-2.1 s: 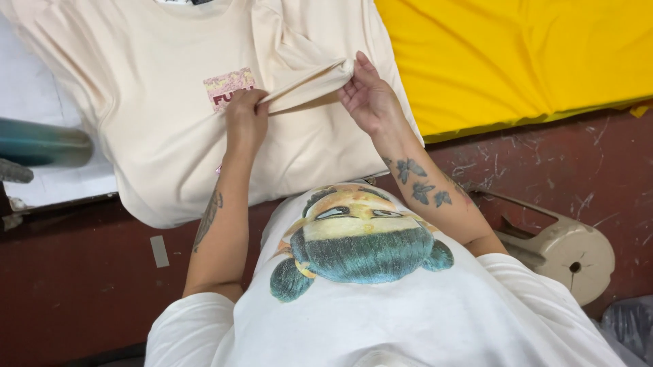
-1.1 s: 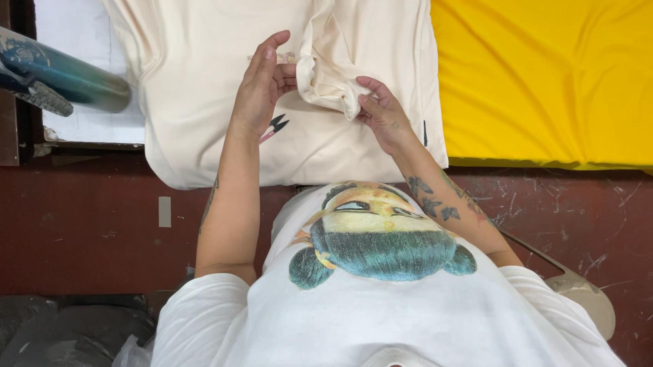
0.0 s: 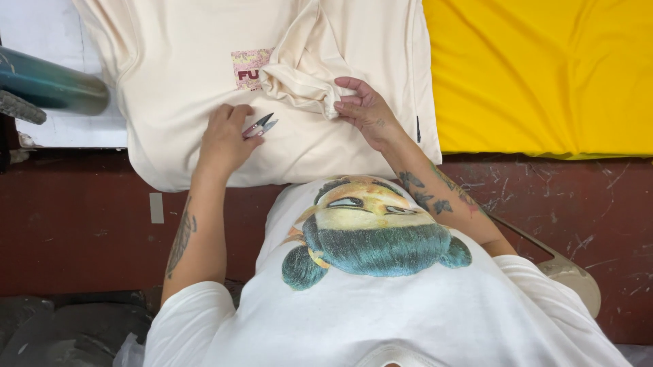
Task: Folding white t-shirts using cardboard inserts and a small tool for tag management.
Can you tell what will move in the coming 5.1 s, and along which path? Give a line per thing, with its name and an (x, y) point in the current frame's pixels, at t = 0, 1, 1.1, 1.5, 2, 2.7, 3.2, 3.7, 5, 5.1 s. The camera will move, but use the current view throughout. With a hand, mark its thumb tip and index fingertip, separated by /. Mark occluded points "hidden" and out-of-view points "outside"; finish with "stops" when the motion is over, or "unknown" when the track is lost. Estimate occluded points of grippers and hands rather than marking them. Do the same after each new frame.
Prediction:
cream FUBU t-shirt: (273, 82) (277, 80) (277, 80) (278, 79) (270, 76) (273, 71) (272, 87) (267, 90) (253, 92) (258, 91)
pink thread snips: (256, 127) (328, 111) (328, 111) (327, 111) (249, 93) (83, 28) (152, 113) (132, 120) (154, 151) (166, 147)
left hand: (258, 137)/(249, 114) (317, 119)/(321, 99) (316, 119)/(321, 101) (311, 119)/(313, 101) (250, 106)/(243, 84) (105, 38)/(106, 46) (171, 112)/(170, 101) (168, 109)/(171, 110) (182, 136)/(185, 119) (195, 138)/(196, 121)
right hand: (334, 107)/(338, 83) (333, 101)/(335, 77) (333, 102)/(335, 77) (331, 101)/(334, 75) (401, 46)/(404, 33) (346, 89)/(367, 55) (294, 115)/(296, 89) (248, 74)/(256, 74) (278, 27)/(286, 71) (285, 29)/(292, 71)

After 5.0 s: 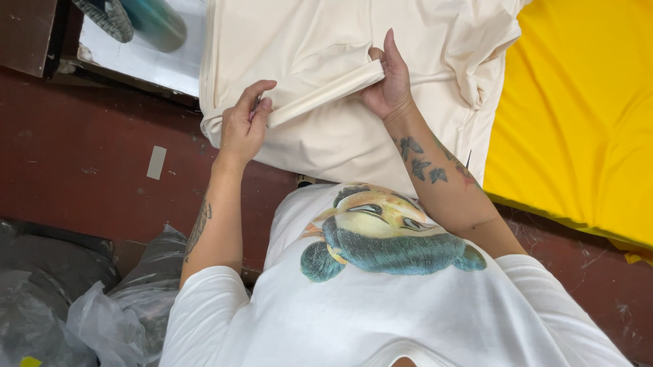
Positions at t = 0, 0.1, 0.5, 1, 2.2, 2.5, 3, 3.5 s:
cream FUBU t-shirt: (347, 82) (350, 82) (354, 74) (350, 69) (367, 114) (373, 119) (377, 121) (377, 122)
pink thread snips: (254, 107) (263, 107) (267, 108) (144, 65) (349, 40) (347, 49) (352, 69) outside
left hand: (267, 101)/(272, 86) (276, 107)/(281, 91) (283, 105)/(280, 105) (164, 56)/(165, 69) (346, 47)/(351, 34) (345, 60)/(349, 43) (343, 75)/(348, 71) (300, 40)/(289, 24)
right hand: (392, 30)/(382, 72) (396, 34)/(387, 74) (396, 50)/(387, 79) (492, 70)/(498, 57) (457, 49)/(452, 52) (460, 68)/(453, 74) (455, 98)/(464, 68) (447, 104)/(455, 76)

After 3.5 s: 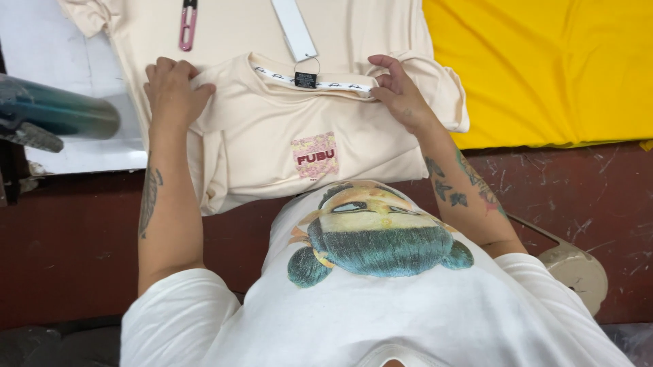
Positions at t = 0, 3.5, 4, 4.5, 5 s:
cream FUBU t-shirt: (316, 133) hidden outside (651, 55) outside

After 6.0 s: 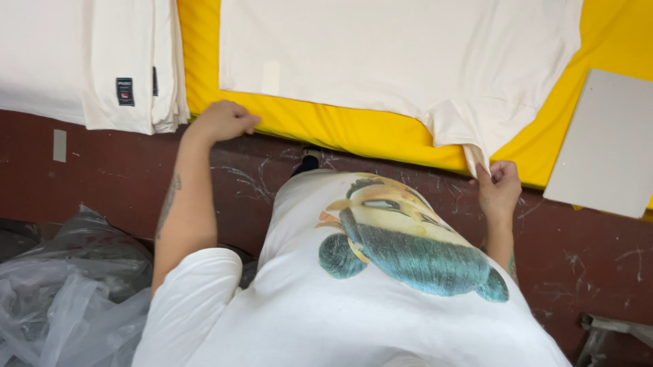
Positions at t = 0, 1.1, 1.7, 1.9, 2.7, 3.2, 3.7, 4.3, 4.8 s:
cream FUBU t-shirt: (393, 56) (372, 58) (381, 44) (380, 46) (407, 50) (403, 52) (384, 32) stops
grey cardboard sheet: (608, 143) (608, 143) (608, 143) (608, 143) (608, 143) (608, 143) (608, 143) (613, 142) (642, 147)
stack of grey cardboard sheets: (608, 145) (608, 145) (608, 145) (608, 145) (608, 145) (608, 145) (608, 145) (608, 145) (633, 152)
left hand: (253, 115)/(245, 121) (260, 101)/(255, 85) outside outside outside outside (438, 70)/(446, 58) (586, 172)/(561, 155) (613, 162)/(585, 147)
right hand: (479, 165)/(491, 167) (525, 153)/(531, 165) (508, 24)/(547, 10) (530, 4)/(572, 3) (543, 5)/(585, 2) (540, 13)/(581, 10) (587, 66)/(630, 62) (641, 170)/outside outside

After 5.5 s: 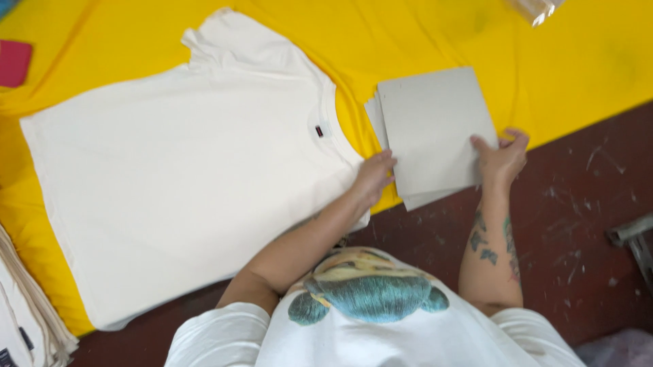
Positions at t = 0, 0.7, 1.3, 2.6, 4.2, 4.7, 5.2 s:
cream FUBU t-shirt: (194, 173) (194, 173) (194, 173) (194, 163) (149, 165) stops
grey cardboard sheet: (437, 133) (286, 160) (280, 169) (274, 163) stops
left hand: (396, 159)/(387, 153) (249, 139)/(265, 125) (272, 148)/(263, 125) (78, 153)/(71, 144) unknown
right hand: (473, 142)/(508, 135) (360, 196)/(355, 188) (333, 207)/(337, 193) (351, 163)/(353, 165) (186, 97)/(193, 63) (181, 94)/(185, 65) (271, 136)/(279, 124)

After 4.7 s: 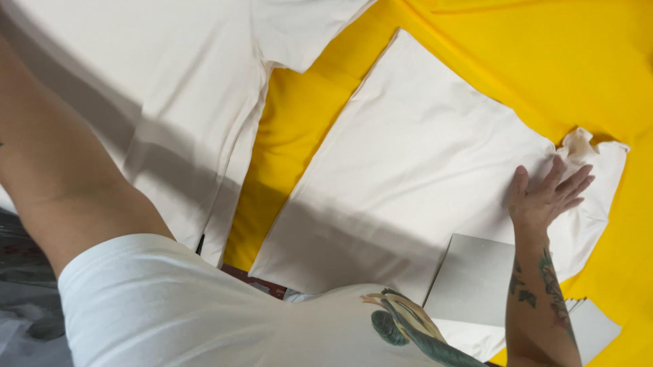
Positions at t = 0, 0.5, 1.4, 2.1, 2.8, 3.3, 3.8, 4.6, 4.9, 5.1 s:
cream FUBU t-shirt: (428, 189) (428, 189) (506, 257) (533, 298) (577, 350) stops
pink thread snips: hidden hidden (525, 324) (526, 327) (593, 354) outside stops
grey cardboard sheet: (474, 280) (474, 280) (474, 280) (474, 280) (474, 280) (493, 273) (517, 276) (512, 268) (509, 261) (511, 263)
right hand: (521, 166)/(559, 156) (542, 292)/(556, 290) (530, 337)/(547, 339) (528, 338)/(544, 340) (556, 342)/(553, 341) (522, 341)/(543, 335) (508, 345)/(527, 339) (505, 311)/(546, 323) (499, 300)/(543, 313) (503, 302)/(545, 317)

